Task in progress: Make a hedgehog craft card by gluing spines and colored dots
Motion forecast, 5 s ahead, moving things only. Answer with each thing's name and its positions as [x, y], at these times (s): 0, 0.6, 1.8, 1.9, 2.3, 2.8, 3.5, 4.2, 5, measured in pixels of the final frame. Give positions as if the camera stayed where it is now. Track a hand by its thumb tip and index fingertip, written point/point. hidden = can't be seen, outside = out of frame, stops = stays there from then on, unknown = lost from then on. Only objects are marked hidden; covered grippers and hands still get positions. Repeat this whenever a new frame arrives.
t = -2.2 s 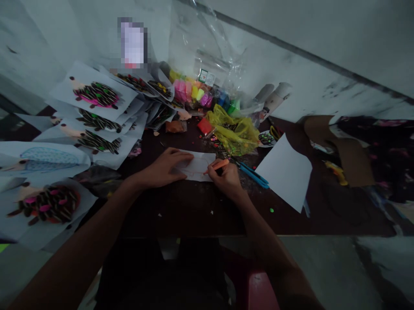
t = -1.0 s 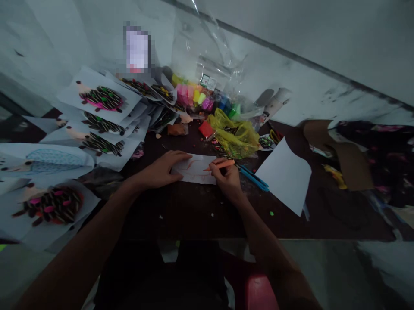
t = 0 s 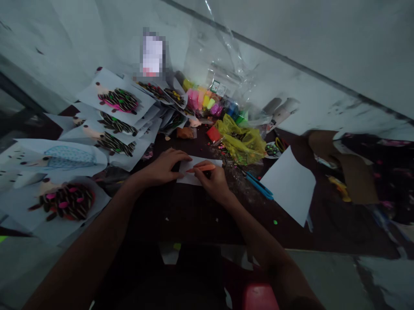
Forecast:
orange pen: [202, 169] [200, 170] [200, 171] [200, 171] [201, 170] [202, 170] [200, 170] [203, 171] [212, 169]
right hand: [193, 167]/[190, 172] [191, 169]/[186, 173] [191, 169]/[187, 173] [191, 170]/[187, 174] [192, 169]/[188, 173] [193, 170]/[189, 174] [191, 169]/[188, 173] [194, 170]/[192, 176] [204, 167]/[202, 169]

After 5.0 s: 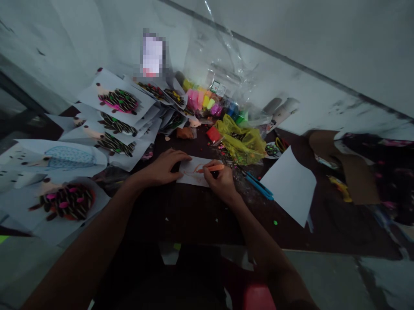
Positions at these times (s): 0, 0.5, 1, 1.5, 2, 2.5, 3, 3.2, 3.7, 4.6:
orange pen: [212, 169] [208, 168] [210, 167] [211, 166] [211, 166] [210, 168] [208, 170] [209, 169] [211, 168] [221, 164]
left hand: [181, 173]/[192, 161] [184, 174]/[191, 161] [184, 173]/[191, 161] [184, 173]/[192, 161] [183, 173]/[192, 161] [184, 173]/[192, 161] [185, 173]/[192, 161] [184, 173]/[192, 162] [184, 173]/[192, 161] [187, 161]/[197, 154]
right hand: [203, 167]/[201, 170] [201, 168]/[197, 171] [202, 166]/[199, 170] [204, 164]/[202, 167] [204, 164]/[201, 168] [202, 167]/[199, 170] [200, 169]/[196, 173] [201, 168]/[197, 172] [202, 167]/[199, 170] [212, 161]/[210, 168]

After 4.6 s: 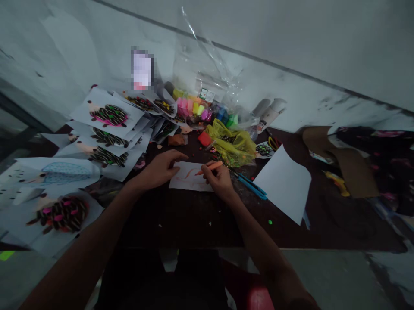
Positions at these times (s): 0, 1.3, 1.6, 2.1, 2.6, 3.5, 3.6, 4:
orange pen: [211, 167] [205, 173] [204, 174] [208, 175] [202, 175] [205, 176] stops
left hand: [178, 167]/[188, 159] [182, 184]/[193, 166] stops
right hand: [201, 165]/[201, 172] [197, 170]/[197, 176] [196, 172]/[198, 179] [198, 172]/[201, 180] [195, 172]/[195, 177] [196, 175]/[200, 182] stops

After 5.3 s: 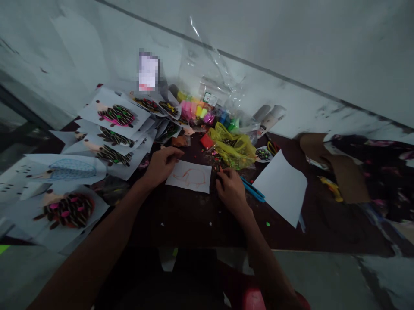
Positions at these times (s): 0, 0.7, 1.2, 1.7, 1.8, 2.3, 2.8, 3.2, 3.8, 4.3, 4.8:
orange pen: [221, 171] hidden hidden hidden hidden hidden hidden [222, 172] [223, 186] [203, 167] [198, 169]
left hand: [175, 156]/[184, 155] [176, 161]/[183, 157] [176, 159]/[182, 157] [178, 157]/[183, 159] [177, 157]/[183, 158] [176, 158]/[182, 156] [175, 156]/[180, 155] [178, 168]/[185, 163] [181, 182]/[185, 169] stops
right hand: [218, 179]/[216, 175] [208, 165]/[204, 171] [210, 166]/[206, 172] [209, 167]/[205, 173] [210, 166]/[206, 173] [208, 169]/[203, 175] [216, 166]/[211, 167] [225, 180]/[219, 181] [224, 182]/[223, 184] [194, 164]/[193, 171] [189, 167]/[186, 176]

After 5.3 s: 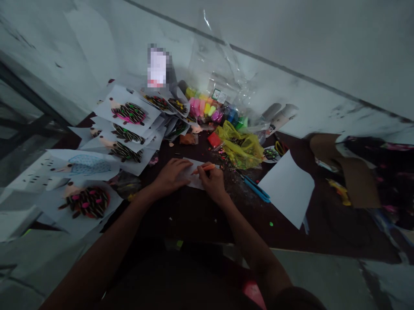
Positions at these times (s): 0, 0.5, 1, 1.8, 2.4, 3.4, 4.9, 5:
orange pen: [206, 169] [203, 171] [202, 171] [204, 170] [205, 170] [230, 170] hidden hidden
orange-brown clay packet: [189, 139] [189, 139] [189, 139] [189, 139] [189, 139] [189, 139] [195, 137] [197, 139]
left hand: [189, 179]/[193, 165] [189, 180]/[193, 166] [189, 179]/[194, 165] [189, 179]/[192, 163] [188, 179]/[193, 163] [185, 173]/[192, 161] [182, 143]/[183, 134] [185, 144]/[184, 133]
right hand: [197, 166]/[195, 173] [195, 168]/[194, 174] [194, 168]/[194, 174] [196, 167]/[195, 173] [197, 167]/[196, 173] [224, 171]/[230, 176] [201, 139]/[200, 146] [204, 139]/[203, 147]

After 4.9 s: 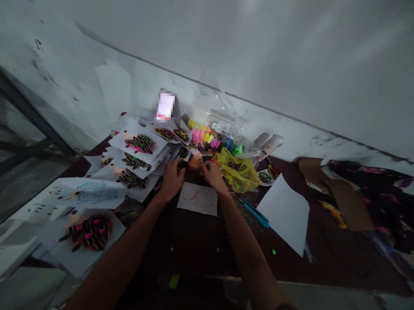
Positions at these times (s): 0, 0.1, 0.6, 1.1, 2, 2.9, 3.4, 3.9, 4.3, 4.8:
orange-brown clay packet: [195, 163] [197, 165] [192, 171] [198, 167] stops
peach clay in clear wrapper: [196, 152] [196, 152] [196, 152] [196, 152] [202, 155] [195, 174] [196, 176] [193, 176] stops
left hand: [183, 169]/[184, 160] [185, 169]/[185, 159] [192, 167]/[190, 158] [190, 176]/[196, 170] [193, 169]/[195, 164] [197, 173]/[195, 171] [198, 174]/[197, 173] [196, 172]/[195, 175] [195, 172]/[193, 178] [199, 174]/[193, 181]
right hand: [200, 164]/[199, 171] [203, 164]/[203, 172] [199, 172]/[200, 180] [205, 160]/[206, 159] [201, 158]/[203, 164] [203, 172]/[203, 178] [200, 176]/[202, 179] [199, 174]/[200, 179] [196, 178]/[195, 179] [194, 179]/[192, 182]

